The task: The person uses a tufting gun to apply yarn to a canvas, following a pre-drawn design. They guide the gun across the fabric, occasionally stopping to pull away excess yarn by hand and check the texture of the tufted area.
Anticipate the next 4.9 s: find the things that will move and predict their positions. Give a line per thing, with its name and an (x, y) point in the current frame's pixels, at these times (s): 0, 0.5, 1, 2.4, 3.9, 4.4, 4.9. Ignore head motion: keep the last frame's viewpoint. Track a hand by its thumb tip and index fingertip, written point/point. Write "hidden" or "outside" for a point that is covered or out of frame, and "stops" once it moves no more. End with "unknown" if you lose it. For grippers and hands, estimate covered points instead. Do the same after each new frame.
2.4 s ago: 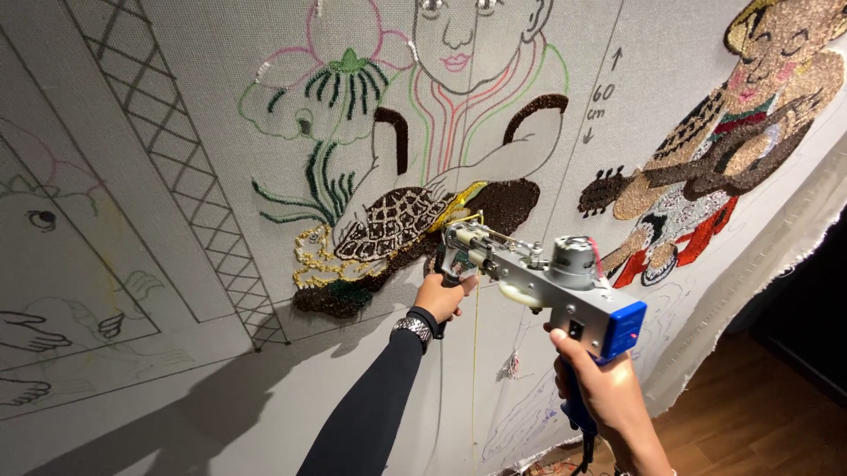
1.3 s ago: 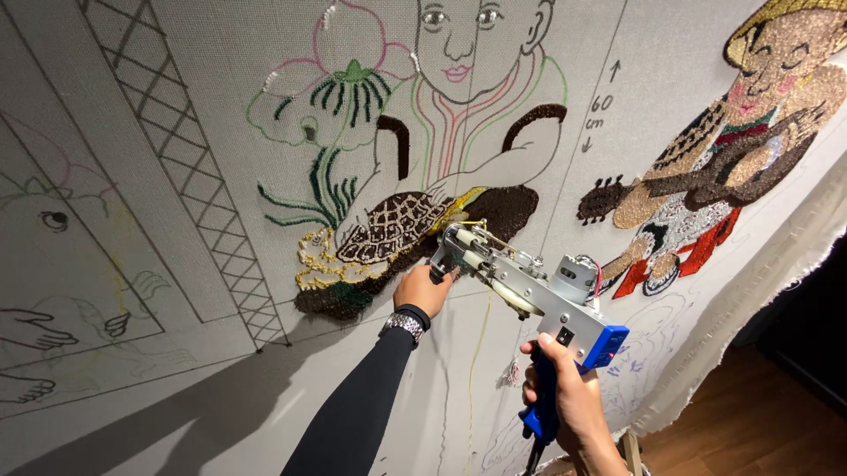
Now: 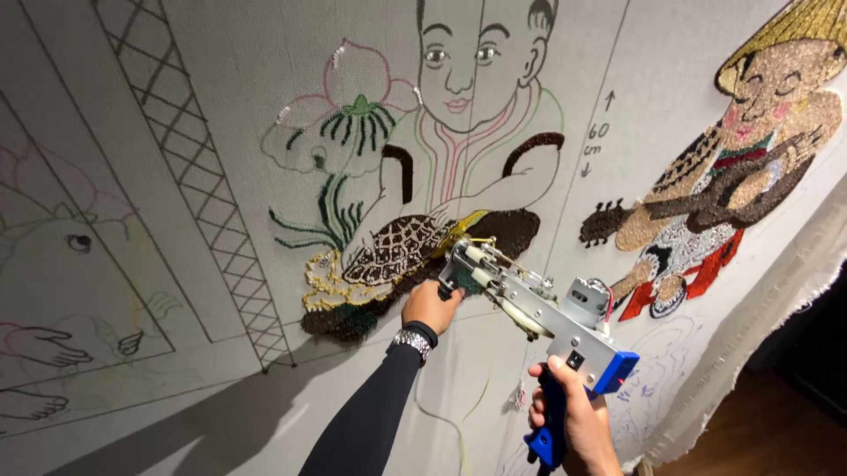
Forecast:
silver and blue tufting gun: (556, 321) (560, 320) (608, 335) (643, 326) (637, 343) (636, 348) (609, 342)
left hand: (462, 289)/(450, 297) (466, 290)/(452, 299) (516, 308)/(508, 293) (467, 249)/(460, 249) (471, 267)/(454, 268) (468, 280)/(463, 284) (517, 343)/(505, 309)
right hand: (555, 360)/(534, 375) (565, 359)/(536, 365) (638, 382)/(590, 379) (679, 371)/(626, 367) (671, 391)/(619, 386) (668, 400)/(613, 393) (642, 392)/(590, 388)

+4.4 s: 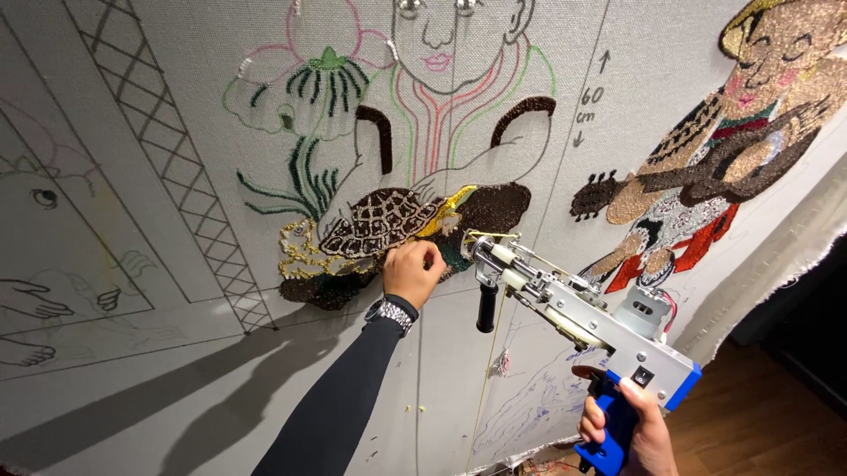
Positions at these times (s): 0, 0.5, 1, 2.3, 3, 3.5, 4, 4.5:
silver and blue tufting gun: (602, 328) (577, 322) (571, 322) (534, 377) (536, 390) (537, 398) (541, 401) (547, 387)
left hand: (439, 255)/(434, 260) (487, 319)/(480, 284) (486, 305)/(481, 311) (464, 362)/(468, 360) (466, 373)/(469, 372) (463, 381)/(469, 378) (465, 388)/(472, 386) (449, 369)/(456, 373)
right hand: (627, 382)/(576, 372) (601, 373)/(553, 367) (589, 372)/(544, 366) (427, 320)/(428, 306) (428, 332)/(432, 325) (424, 338)/(425, 325) (425, 328)/(432, 321) (630, 322)/(643, 304)

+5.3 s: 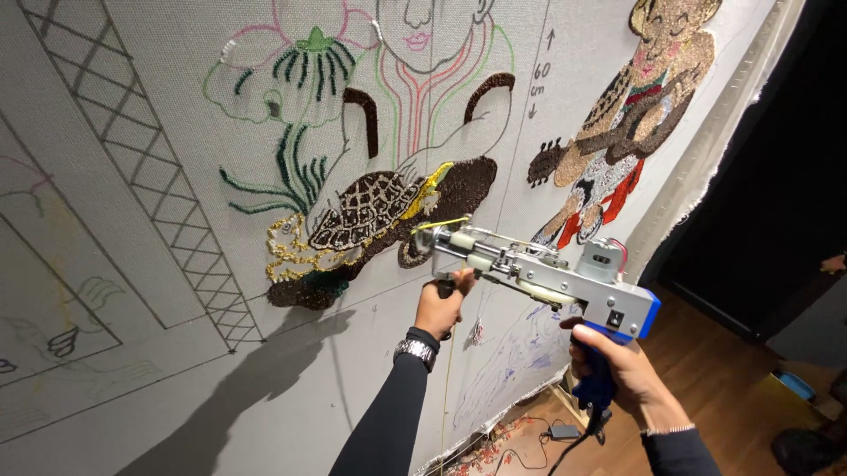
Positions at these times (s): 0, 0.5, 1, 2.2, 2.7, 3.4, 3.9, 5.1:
silver and blue tufting gun: (562, 284) (552, 274) (550, 270) (486, 272) (495, 262) (494, 259) (499, 259) (549, 274)
left hand: (467, 280)/(471, 277) (475, 268)/(470, 273) (473, 266)/(468, 270) (419, 252)/(407, 263) (418, 249)/(411, 258) (417, 245)/(408, 252) (417, 243)/(405, 255) (474, 261)/(474, 268)
right hand: (577, 332)/(572, 332) (558, 317)/(560, 321) (555, 312)/(553, 317) (485, 315)/(492, 305) (491, 302)/(495, 313) (491, 303)/(497, 317) (491, 302)/(493, 312) (558, 320)/(543, 320)

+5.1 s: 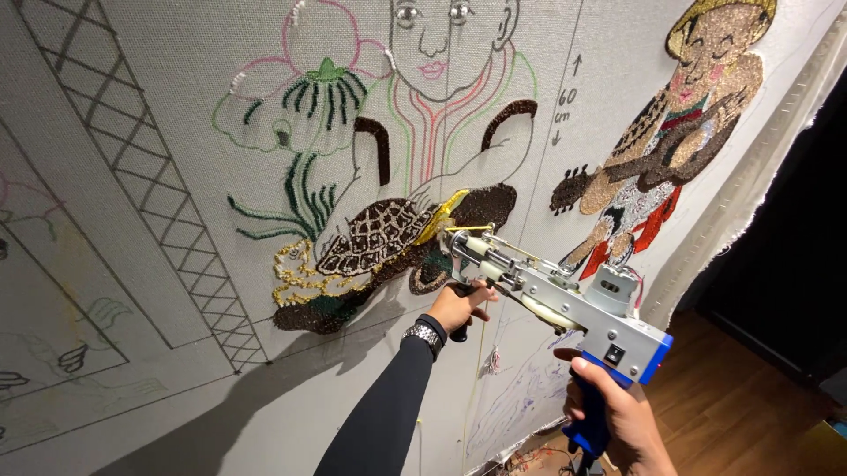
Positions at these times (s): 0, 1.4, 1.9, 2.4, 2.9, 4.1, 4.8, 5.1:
silver and blue tufting gun: (570, 309) (547, 299) (514, 291) (518, 290) (524, 289) (559, 297) (581, 307) (570, 304)
left hand: (491, 288)/(492, 294) (477, 286)/(473, 291) (442, 274)/(429, 290) (442, 271)/(435, 282) (446, 267)/(440, 273) (477, 277)/(467, 258) (499, 290)/(499, 298) (493, 291)/(489, 301)
right hand: (577, 364)/(561, 360) (547, 348)/(536, 349) (502, 338)/(503, 347) (508, 338)/(506, 347) (516, 338)/(514, 346) (563, 349)/(545, 347) (594, 365)/(568, 358) (579, 359)/(557, 354)

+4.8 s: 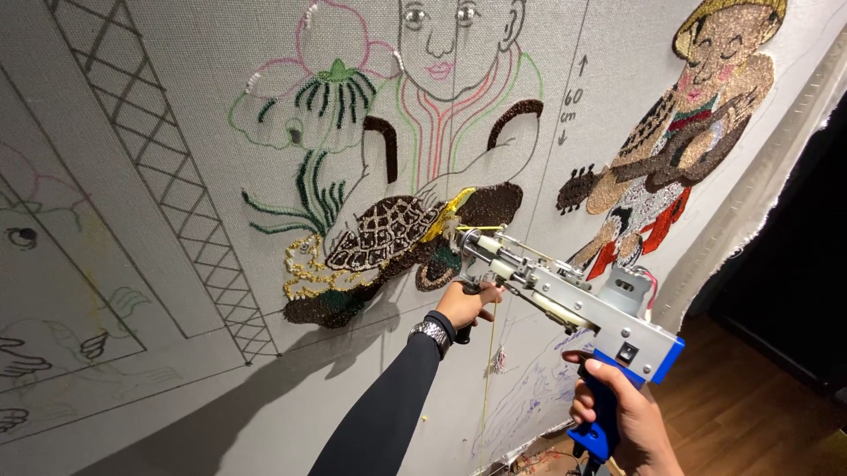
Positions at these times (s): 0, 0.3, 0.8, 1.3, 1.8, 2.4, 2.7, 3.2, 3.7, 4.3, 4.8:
silver and blue tufting gun: (582, 307) (571, 303) (568, 297) (536, 285) (534, 285) (535, 283) (540, 283) (543, 280) (546, 284) (602, 304) (620, 309)
left hand: (501, 289)/(501, 297) (495, 290)/(491, 300) (490, 287)/(488, 291) (466, 270)/(464, 271) (461, 267)/(458, 271) (461, 263)/(458, 267) (461, 263)/(458, 272) (463, 261)/(459, 265) (466, 260)/(462, 267) (512, 279)/(515, 284) (464, 236)/(449, 243)
right hand: (593, 364)/(568, 357) (578, 358)/(557, 353) (574, 351)/(551, 350) (534, 335)/(525, 333) (530, 336)/(523, 340) (533, 332)/(526, 339) (536, 332)/(527, 341) (540, 328)/(531, 338) (544, 332)/(527, 334) (614, 361)/(583, 356) (629, 367)/(594, 355)

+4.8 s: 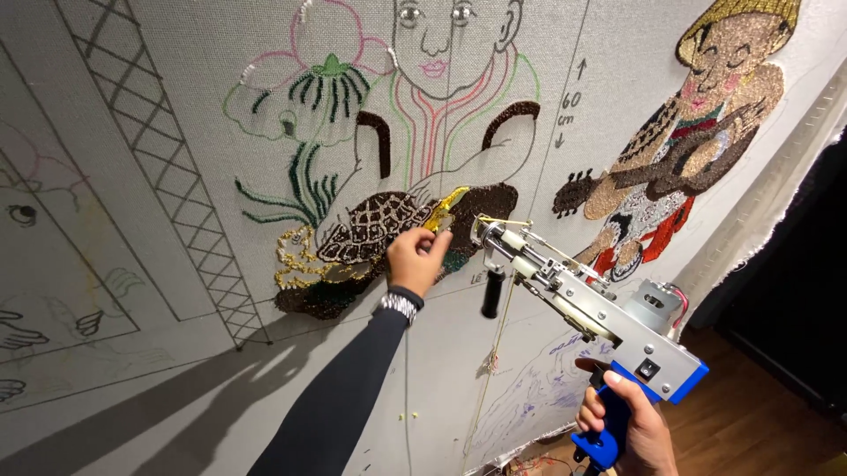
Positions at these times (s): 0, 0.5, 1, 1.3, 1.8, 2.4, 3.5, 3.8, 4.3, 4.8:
silver and blue tufting gun: (606, 319) (603, 319) (591, 317) (588, 318) (580, 318) (572, 317) (564, 311) (563, 310) (550, 301) (517, 295)
left hand: (456, 238)/(441, 244) (430, 230)/(425, 230) (435, 248)/(430, 249) (438, 235)/(428, 235) (432, 254)/(427, 254) (431, 245)/(427, 248) (487, 294)/(482, 302) (488, 295)/(480, 304) (481, 286)/(470, 293) (453, 280)/(442, 288)
right hand: (611, 376)/(578, 364) (609, 380)/(583, 372) (598, 376)/(568, 365) (593, 373)/(564, 365) (588, 374)/(560, 365) (579, 372)/(552, 364) (571, 367)/(543, 361) (569, 364)/(542, 358) (545, 353)/(526, 349) (509, 345)/(503, 338)

